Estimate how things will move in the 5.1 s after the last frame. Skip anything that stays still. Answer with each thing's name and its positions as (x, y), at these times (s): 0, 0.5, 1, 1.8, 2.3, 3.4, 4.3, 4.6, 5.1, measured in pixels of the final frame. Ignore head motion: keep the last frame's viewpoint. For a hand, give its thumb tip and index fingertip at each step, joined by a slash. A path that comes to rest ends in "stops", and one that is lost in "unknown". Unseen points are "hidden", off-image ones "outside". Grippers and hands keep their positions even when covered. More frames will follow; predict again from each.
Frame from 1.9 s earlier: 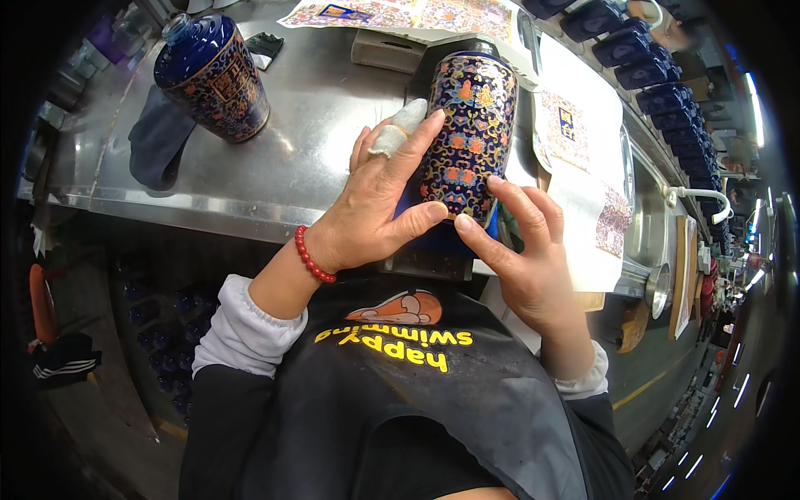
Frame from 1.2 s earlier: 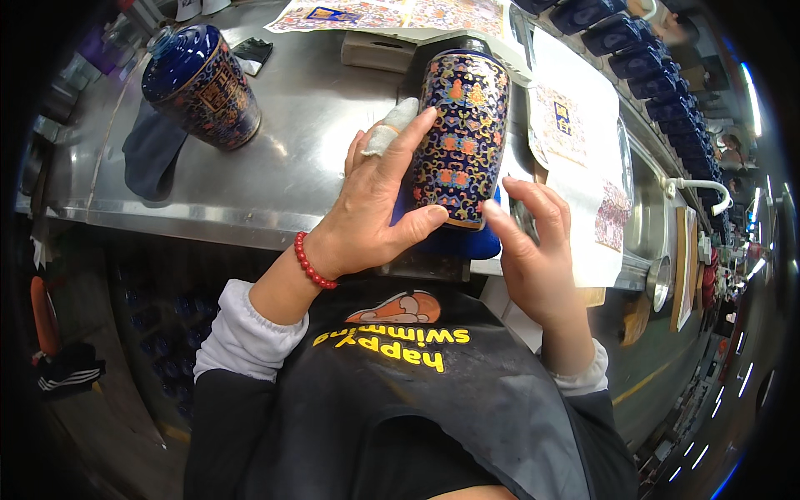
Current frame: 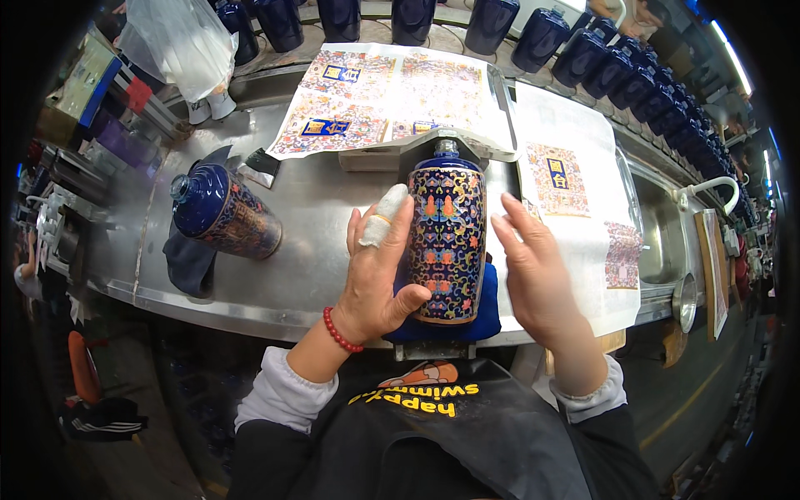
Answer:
green scraper card: (491, 265) (493, 226) (495, 201) (494, 194) (495, 194) (472, 263) (497, 230) stops
left hand: (434, 299)/(404, 200) (452, 316)/(415, 193) (460, 300)/(424, 181) (462, 294)/(424, 180) (466, 289)/(425, 174) (420, 272)/(393, 187) (447, 324)/(431, 227) (468, 339)/(436, 211) (460, 328)/(436, 218)
right hand: (510, 255)/(490, 214) (455, 275)/(457, 209) (460, 251)/(460, 186) (456, 241)/(456, 176) (457, 238)/(461, 175) (476, 275)/(457, 250) (464, 272)/(466, 211) (460, 277)/(466, 211) (461, 270)/(471, 205)

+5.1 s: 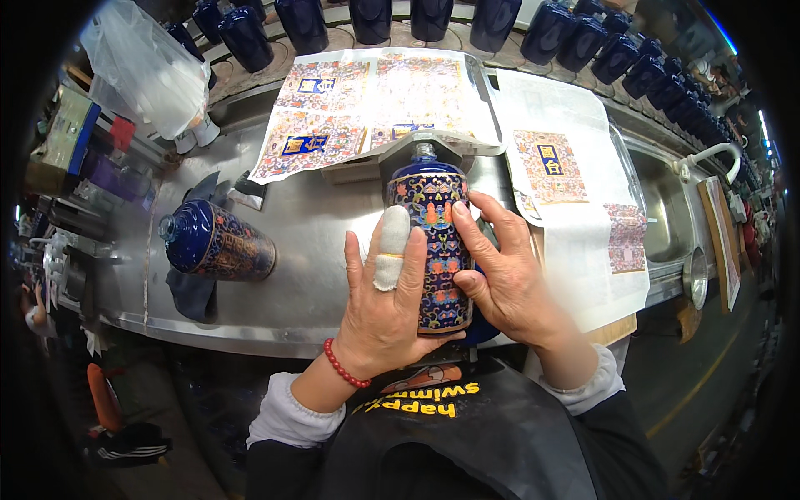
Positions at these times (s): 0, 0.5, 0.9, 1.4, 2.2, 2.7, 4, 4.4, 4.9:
green scraper card: (486, 232) (485, 228) (484, 229) (477, 216) (486, 296) (490, 247) (499, 231) (450, 313) (494, 254)
left hand: (459, 333)/(419, 228) (462, 329)/(408, 206) (461, 324)/(410, 205) (463, 354)/(458, 258) (439, 320)/(425, 213) (442, 327)/(413, 230) (486, 325)/(431, 226) (455, 344)/(394, 240) (484, 341)/(451, 257)
right hand: (453, 275)/(454, 209) (448, 274)/(449, 210) (449, 273)/(449, 212) (481, 215)/(476, 201) (478, 303)/(469, 281) (490, 240)/(485, 230) (487, 243)/(495, 221) (468, 323)/(455, 303) (497, 247)/(495, 236)

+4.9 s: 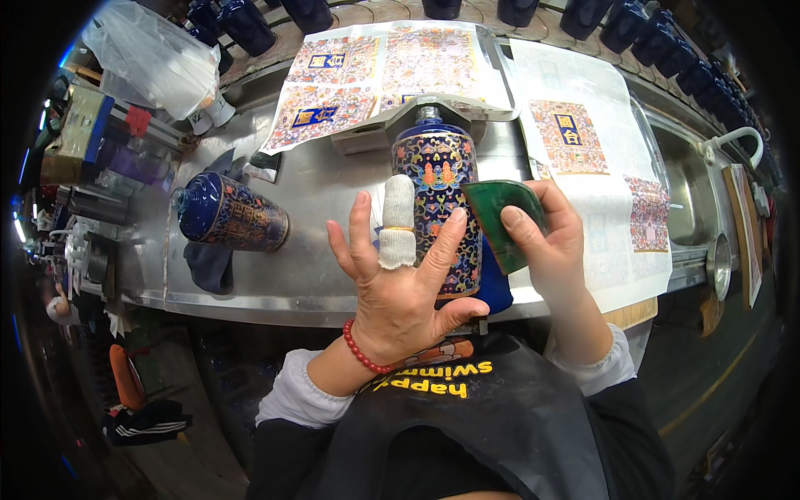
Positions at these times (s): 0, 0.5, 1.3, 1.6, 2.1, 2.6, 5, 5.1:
green scraper card: (504, 220) (486, 221) (499, 229) (496, 229) (466, 293) (495, 202) (452, 250) (448, 285)
left hand: (491, 311)/(459, 221) (453, 323)/(394, 212) (467, 334)/(429, 241) (467, 339)/(433, 249) (446, 290)/(401, 218) (448, 295)/(394, 218) (429, 285)/(388, 184) (433, 297)/(387, 195)
right hand: (507, 212)/(506, 201) (491, 241)/(483, 211) (498, 220)/(496, 208) (497, 218)/(495, 209) (486, 305)/(471, 296) (488, 215)/(485, 195) (481, 237)/(469, 216) (477, 268)/(461, 256)

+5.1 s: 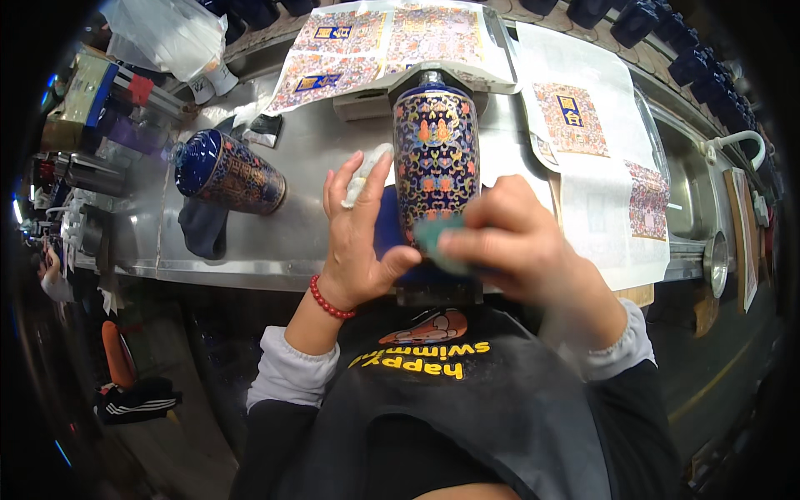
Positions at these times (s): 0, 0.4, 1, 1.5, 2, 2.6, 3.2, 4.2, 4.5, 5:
blue bottle with floral decal: (438, 167) (439, 167) (439, 168) (437, 167) (436, 167) (433, 169) (439, 167) (426, 174) (426, 185) (424, 186)
green scraper card: (445, 242) (477, 274) (486, 274) (514, 247) (510, 234) (460, 225) (523, 171) (498, 197) (513, 179) (523, 164)
left hand: (429, 257)/(387, 154) (440, 259)/(399, 168) (443, 258)/(396, 161) (428, 266)/(448, 264) (431, 270)/(448, 265) (444, 263)/(389, 178) (440, 264)/(443, 163) (396, 72)/(422, 94) (420, 88)/(433, 99) (401, 78)/(415, 84)
right hand: (475, 228)/(459, 211) (489, 273)/(477, 252) (500, 284)/(489, 264) (508, 253)/(512, 239) (502, 245)/(507, 226) (454, 192)/(440, 169) (518, 169)/(519, 158) (499, 216)/(497, 197) (511, 189)/(512, 173) (497, 191)/(502, 155)

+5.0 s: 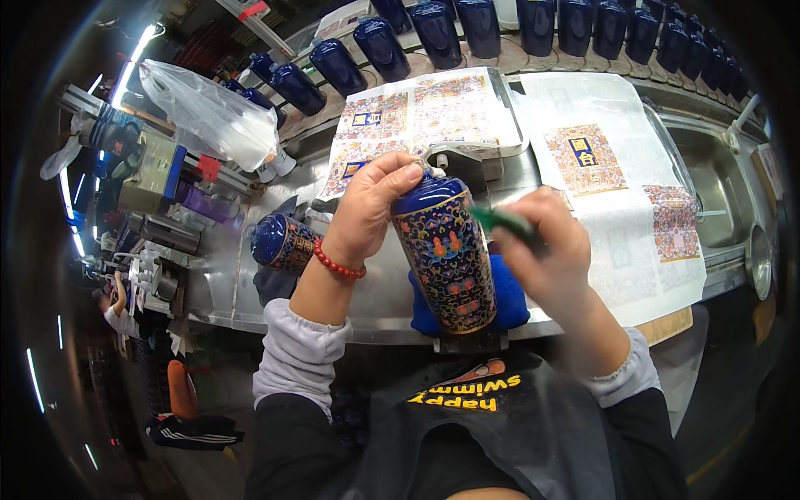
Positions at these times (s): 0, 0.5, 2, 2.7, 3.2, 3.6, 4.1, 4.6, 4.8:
green scraper card: (506, 225) (491, 232) (461, 237) (484, 220) (485, 220) (486, 220) (488, 218) (510, 262) (509, 279)
left hand: (412, 168)/(426, 168) (412, 170)/(424, 171) (406, 172)/(421, 172) (406, 171)/(427, 168) (414, 172)/(433, 170) (415, 171)/(436, 169) (416, 171)/(435, 170) (429, 160)/(447, 167) (431, 160)/(448, 168)
right hand: (491, 251)/(484, 223) (481, 263)/(448, 222) (459, 260)/(443, 229) (481, 251)/(444, 216) (478, 251)/(440, 214) (481, 251)/(437, 215) (484, 247)/(443, 207) (493, 325)/(480, 260) (493, 333)/(475, 276)

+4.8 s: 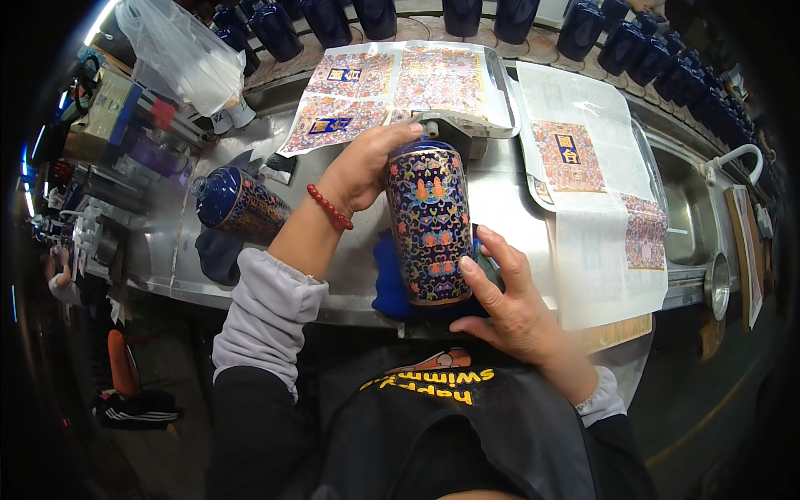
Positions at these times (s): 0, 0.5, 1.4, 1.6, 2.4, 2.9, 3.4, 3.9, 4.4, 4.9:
green scraper card: (489, 266) (487, 252) (492, 179) (470, 186) (461, 249) (467, 234) (516, 212) (505, 197) (471, 174) (495, 176)
left hand: (419, 127)/(435, 138) (421, 115)/(447, 136) (444, 239)/(401, 142) (452, 252)/(410, 153) (448, 299)/(397, 217) (452, 294)/(404, 212) (452, 289)/(436, 224) (464, 292)/(406, 206) (466, 296)/(411, 206) (475, 293)/(458, 181)
right hand: (461, 321)/(458, 260) (468, 300)/(466, 251) (488, 190)/(492, 146) (471, 204)/(470, 170) (464, 244)/(449, 220) (478, 254)/(461, 228) (517, 204)/(516, 193) (513, 170)/(505, 149) (472, 148)/(464, 125) (505, 146)/(495, 123)

